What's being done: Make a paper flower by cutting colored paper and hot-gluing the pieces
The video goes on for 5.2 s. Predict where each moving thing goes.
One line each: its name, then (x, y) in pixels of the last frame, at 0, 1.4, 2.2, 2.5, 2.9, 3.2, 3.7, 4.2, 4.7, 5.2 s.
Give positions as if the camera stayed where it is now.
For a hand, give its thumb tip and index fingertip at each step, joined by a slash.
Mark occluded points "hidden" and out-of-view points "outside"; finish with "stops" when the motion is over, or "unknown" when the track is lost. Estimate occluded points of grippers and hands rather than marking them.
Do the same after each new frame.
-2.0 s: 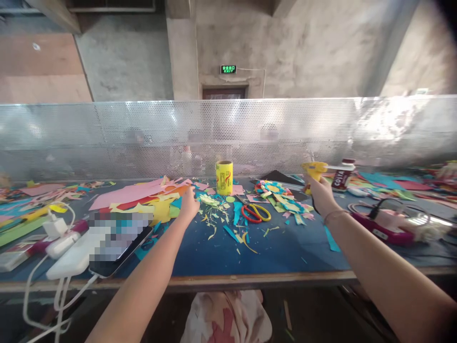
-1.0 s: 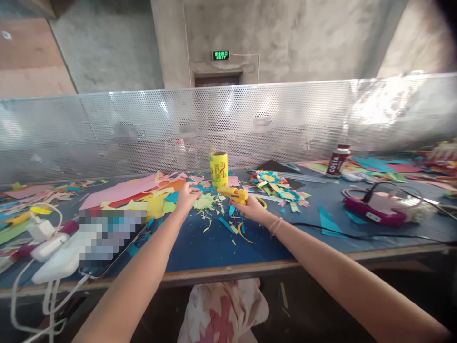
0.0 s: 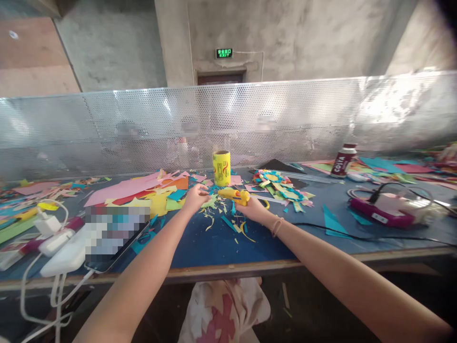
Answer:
yellow hot glue gun: (237, 195) (237, 195) (241, 192) (242, 194) (238, 203) (239, 214) stops
left hand: (210, 199)/(207, 191) (211, 197)/(208, 190) (215, 194)/(208, 189) (216, 194)/(209, 188) (214, 193)/(207, 188) (215, 192)/(206, 187) (214, 189)/(206, 186) (216, 190)/(207, 189) (211, 188)/(207, 186) (212, 190)/(211, 188)
right hand: (236, 205)/(233, 204) (236, 205)/(233, 204) (236, 201)/(237, 202) (238, 199)/(239, 200) (243, 209)/(241, 200) (221, 191)/(221, 192) (211, 187)/(213, 190) stops

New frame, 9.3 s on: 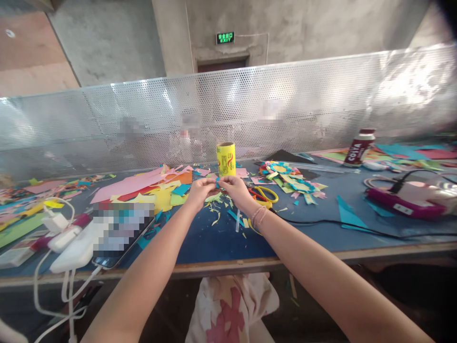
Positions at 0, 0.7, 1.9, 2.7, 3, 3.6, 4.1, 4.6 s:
yellow hot glue gun: (246, 211) (246, 211) (246, 211) (246, 211) (246, 200) (245, 179) stops
left hand: (218, 185)/(217, 183) (220, 183)/(215, 183) (221, 182)/(215, 182) (213, 182)/(209, 183) (209, 184)/(206, 185) (211, 183)/(207, 186) stops
right hand: (216, 181)/(220, 183) (217, 180)/(221, 183) (219, 178)/(221, 181) (251, 190)/(252, 185) (251, 204)/(250, 200) (247, 185)/(246, 182) (233, 186)/(234, 187) (233, 188)/(236, 189)

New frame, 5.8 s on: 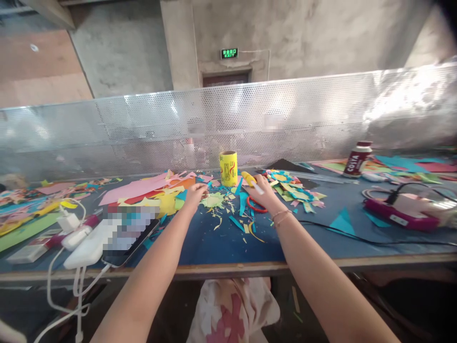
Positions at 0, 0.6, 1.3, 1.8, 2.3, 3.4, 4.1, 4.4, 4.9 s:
yellow hot glue gun: (251, 181) (248, 205) stops
small blue paper strip: (210, 186) (222, 177) (235, 178) (235, 179) (236, 178) (229, 189) stops
light green paper flower: (214, 200) (214, 200) (214, 200) (215, 199) (216, 188) (215, 180) stops
left hand: (209, 185)/(207, 187) (219, 197)/(223, 179) (214, 190)/(217, 187) (215, 203)/(210, 195) (215, 191)/(209, 184) (218, 186)/(213, 180) stops
right hand: (246, 187)/(246, 180) (232, 184)/(233, 182) (234, 181)/(237, 184) (233, 182)/(238, 185) (234, 181)/(239, 184) (229, 191)/(231, 190) (229, 189)/(233, 188) stops

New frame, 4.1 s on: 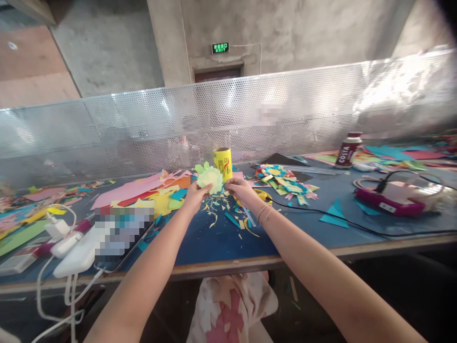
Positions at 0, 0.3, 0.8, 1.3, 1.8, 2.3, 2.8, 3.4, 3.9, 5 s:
small blue paper strip: (224, 186) (224, 186) (224, 186) (225, 185) (224, 184) (223, 179) (225, 180) (226, 184) (226, 185) (233, 181)
light green paper flower: (208, 177) (209, 178) (210, 178) (210, 177) (209, 178) (214, 185) (218, 189) (218, 191) (218, 191) (223, 194)
left hand: (215, 184)/(210, 178) (215, 185)/(209, 179) (215, 185)/(209, 179) (215, 184)/(210, 178) (215, 185)/(209, 179) (210, 184)/(210, 185) (212, 187)/(217, 188) (212, 188)/(217, 188) (215, 189)/(217, 191) (221, 186)/(218, 186)
right hand: (223, 186)/(227, 185) (223, 186)/(227, 185) (224, 185)/(225, 183) (226, 183)/(227, 181) (225, 182)/(225, 181) (222, 187)/(226, 180) (227, 183)/(227, 181) (228, 190)/(221, 179) (229, 190)/(222, 179) (227, 185)/(226, 175)

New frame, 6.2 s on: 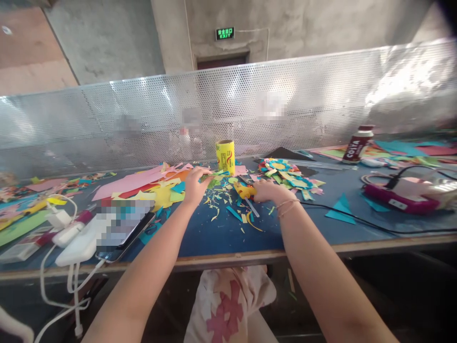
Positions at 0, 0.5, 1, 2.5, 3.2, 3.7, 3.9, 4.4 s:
yellow hot glue gun: (245, 191) (243, 182) (242, 170) (239, 171) (258, 175) (269, 178) (272, 186) (272, 186)
small blue paper strip: hidden hidden hidden hidden hidden (213, 168) (219, 169) (231, 176)
light green paper flower: (218, 178) (210, 174) (209, 175) (211, 176) (209, 180) (209, 183) (212, 176) (224, 187)
left hand: (214, 176)/(213, 176) (208, 175)/(208, 175) (205, 174)/(206, 174) (209, 175)/(210, 175) unknown
right hand: (257, 199)/(252, 192) (243, 188)/(243, 179) (234, 176)/(233, 170) (233, 179)/(231, 173) unknown

